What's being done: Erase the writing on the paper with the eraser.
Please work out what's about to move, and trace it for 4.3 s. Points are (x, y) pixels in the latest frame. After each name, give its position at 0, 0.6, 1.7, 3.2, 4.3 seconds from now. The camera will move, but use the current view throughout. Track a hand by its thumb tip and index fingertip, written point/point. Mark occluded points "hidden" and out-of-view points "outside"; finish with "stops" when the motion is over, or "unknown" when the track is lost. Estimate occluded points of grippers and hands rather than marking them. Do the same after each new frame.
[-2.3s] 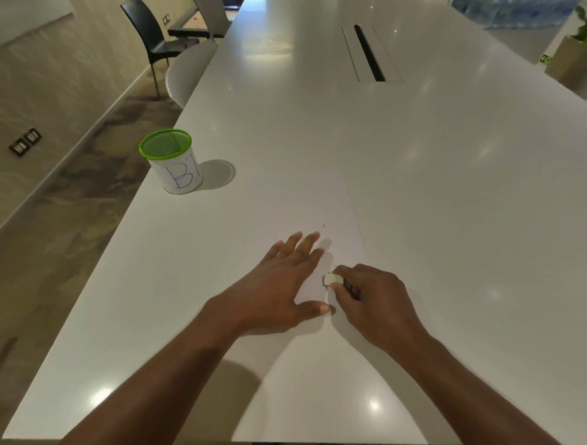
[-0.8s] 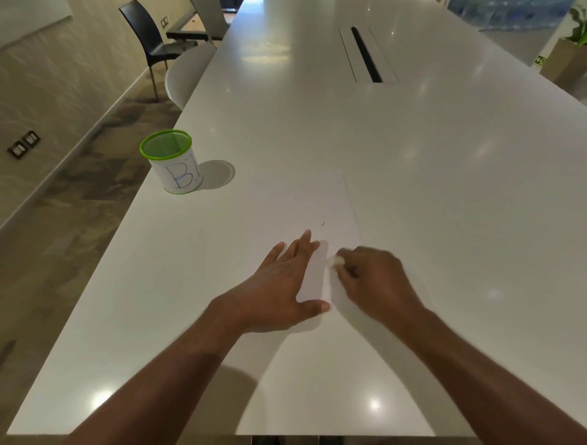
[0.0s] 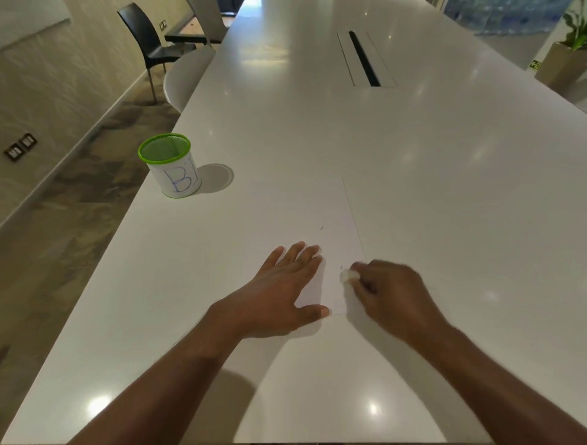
small white eraser: (349, 275) (349, 293) (334, 268) (303, 259) (269, 237)
left hand: (328, 306)/(321, 249) (327, 306)/(320, 250) (327, 306)/(317, 243) (264, 285)/(251, 233) (265, 285)/(250, 233)
right hand: (355, 282)/(362, 292) (352, 300)/(360, 312) (338, 271)/(342, 283) (309, 264)/(314, 273) (275, 238)/(276, 243)

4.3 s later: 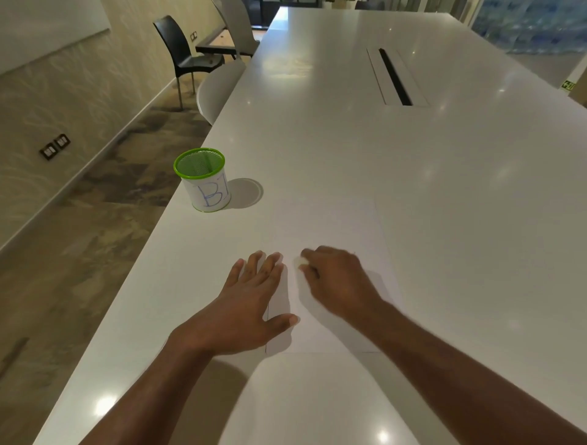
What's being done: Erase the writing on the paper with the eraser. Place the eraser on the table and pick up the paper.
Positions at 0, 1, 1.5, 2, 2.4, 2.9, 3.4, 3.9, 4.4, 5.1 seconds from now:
small white eraser: (301, 261) (361, 248) (332, 276) (332, 293) (355, 272) (340, 271) (380, 242) (412, 236) stops
left hand: (295, 312)/(281, 255) (295, 312)/(281, 254) (294, 312)/(282, 255) (295, 312)/(281, 256) (303, 298)/(295, 247) (330, 271)/(332, 281) (296, 264)/(309, 269) (297, 265)/(282, 244) (296, 260)/(281, 240) (300, 272)/(285, 260)
right hand: (308, 263)/(307, 268) (370, 251)/(370, 259) (341, 283)/(345, 292) (340, 298)/(343, 308) (358, 277)/(351, 267) (343, 277)/(340, 263) (381, 245)/(382, 239) (413, 235)/(419, 233) (386, 254)/(384, 258) (409, 268)/(399, 267)

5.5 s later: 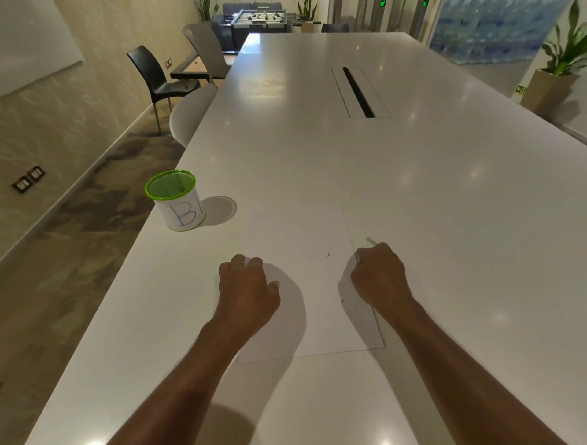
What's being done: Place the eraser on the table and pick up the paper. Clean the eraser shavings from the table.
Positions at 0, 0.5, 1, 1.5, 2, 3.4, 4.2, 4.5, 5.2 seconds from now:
white paper: (300, 274) (299, 274) (299, 272) (303, 264) (297, 196) (220, 151) (220, 149) (221, 146) (204, 135)
left hand: (275, 280)/(259, 264) (276, 280)/(259, 261) (276, 278)/(258, 261) (266, 260)/(232, 234) (250, 216)/(249, 199) (207, 206)/(197, 193) (208, 204)/(196, 192) (207, 201)/(197, 188) (193, 193)/(182, 179)
right hand: (371, 266)/(363, 273) (342, 258)/(348, 263) (339, 249)/(346, 255) (355, 251)/(346, 248) (363, 211)/(353, 200) (289, 297)/(317, 265) (354, 300)/(408, 290) (279, 295)/(305, 266) (301, 256)/(326, 246)

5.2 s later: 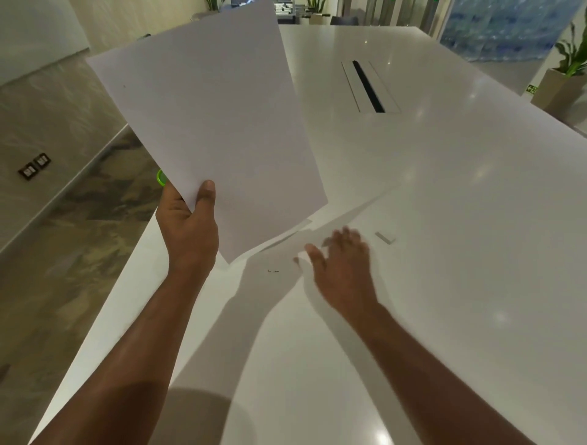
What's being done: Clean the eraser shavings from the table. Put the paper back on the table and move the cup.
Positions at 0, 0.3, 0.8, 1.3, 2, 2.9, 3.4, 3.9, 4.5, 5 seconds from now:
white paper: (221, 123) (220, 121) (216, 116) (217, 114) (222, 110) (307, 250) (313, 251) (308, 249) stops
dark eraser shavings: (273, 272) (268, 272) (258, 274) (249, 275) (227, 279) hidden hidden (217, 287) (196, 279) (181, 279)
left hand: (208, 180)/(198, 166) (206, 178)/(197, 163) (202, 172)/(192, 158) (203, 169)/(194, 157) (209, 165)/(202, 156) (272, 244)/(271, 235) (242, 245)/(243, 220) (192, 249)/(200, 234) (200, 207)/(150, 180) (201, 198)/(176, 173)
right hand: (311, 247)/(335, 239) (238, 284)/(258, 262) (219, 289)/(253, 264) (232, 292)/(274, 266) (216, 283)/(249, 253) (361, 262)/(356, 265) (372, 262)/(378, 269) (214, 311)/(234, 272) (198, 287)/(228, 261) (181, 292)/(214, 264)

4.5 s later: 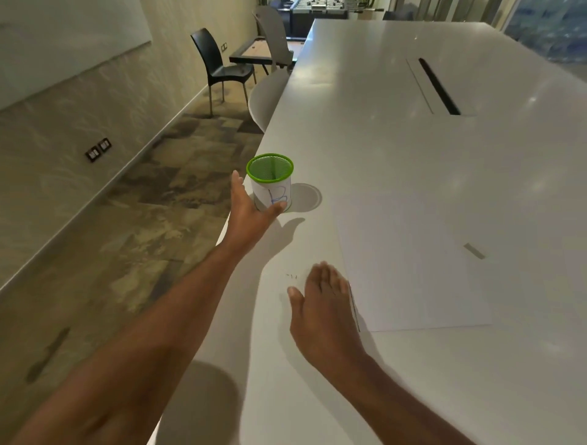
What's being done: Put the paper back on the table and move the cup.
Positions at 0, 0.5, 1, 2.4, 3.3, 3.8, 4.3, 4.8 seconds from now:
green-rimmed cup with white label: (271, 182) (270, 182) (177, 203) (184, 280) stops
dark eraser shavings: (292, 276) (280, 275) hidden (212, 273) hidden hidden hidden hidden
left hand: (287, 203)/(236, 172) (285, 194)/(261, 167) (202, 221)/(168, 192) (213, 291)/(174, 265) (195, 287)/(171, 265) (212, 295)/(169, 268) (212, 296)/(169, 266) (199, 292)/(171, 267)
right hand: (294, 284)/(316, 261) (282, 288)/(303, 262) (241, 290)/(259, 267) (229, 273)/(245, 252) (161, 306)/(202, 270) (176, 351)/(244, 309) (238, 280)/(277, 259) (172, 313)/(204, 272)

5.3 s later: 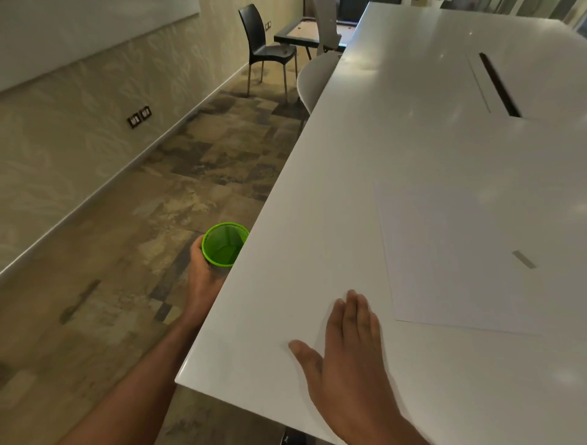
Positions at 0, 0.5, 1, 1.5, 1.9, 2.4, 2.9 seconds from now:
green-rimmed cup with white label: (225, 248) (224, 239) (227, 236) (229, 233) (214, 220) (288, 167) (343, 185)
left hand: (254, 266)/(217, 232) (232, 253)/(215, 237) (254, 258)/(218, 223) (256, 255)/(221, 220) (239, 238)/(204, 206) (308, 189)/(275, 148) (360, 202)/(334, 166)
right hand: (296, 337)/(339, 306) (192, 269)/(220, 241) (275, 222)/(311, 211) (280, 220)/(310, 213) (252, 240)/(260, 224) (336, 233)/(334, 216) (407, 247)/(400, 230)

